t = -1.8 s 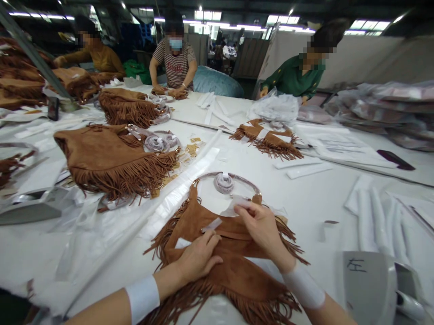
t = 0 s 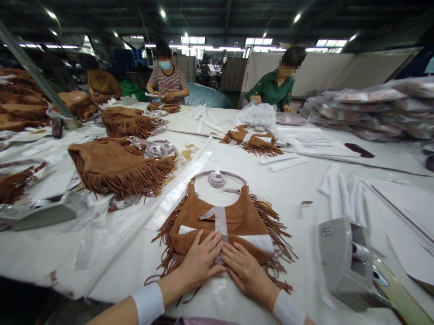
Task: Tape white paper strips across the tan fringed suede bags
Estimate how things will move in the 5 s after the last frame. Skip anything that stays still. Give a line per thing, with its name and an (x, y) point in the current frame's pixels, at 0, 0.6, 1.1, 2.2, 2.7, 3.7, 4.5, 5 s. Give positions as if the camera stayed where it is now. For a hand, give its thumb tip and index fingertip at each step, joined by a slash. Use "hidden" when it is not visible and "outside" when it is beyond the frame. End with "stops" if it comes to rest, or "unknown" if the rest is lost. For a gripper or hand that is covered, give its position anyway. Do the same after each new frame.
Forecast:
translucent white paper strip: (221, 229) (221, 238) (221, 238) (222, 238) (222, 236) (222, 233) (221, 225) (221, 228)
left hand: (221, 264)/(225, 243) (217, 263)/(226, 253) (217, 263)/(226, 254) (215, 260)/(225, 254) (213, 260)/(225, 253) (216, 246)/(219, 252) (233, 279)/(229, 243) (229, 274)/(232, 248)
right hand: (230, 268)/(218, 254) (225, 307)/(219, 292) unknown

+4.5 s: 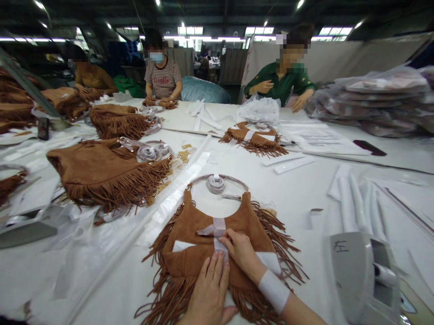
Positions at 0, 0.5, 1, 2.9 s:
piece of clear tape: hidden hidden (419, 324) (214, 236)
left hand: (234, 306)/(229, 263) (228, 299)/(232, 271) (228, 298)/(231, 274) (231, 300)/(228, 262)
right hand: (222, 236)/(223, 241) (354, 309)/(341, 298) outside (219, 235)/(222, 239)

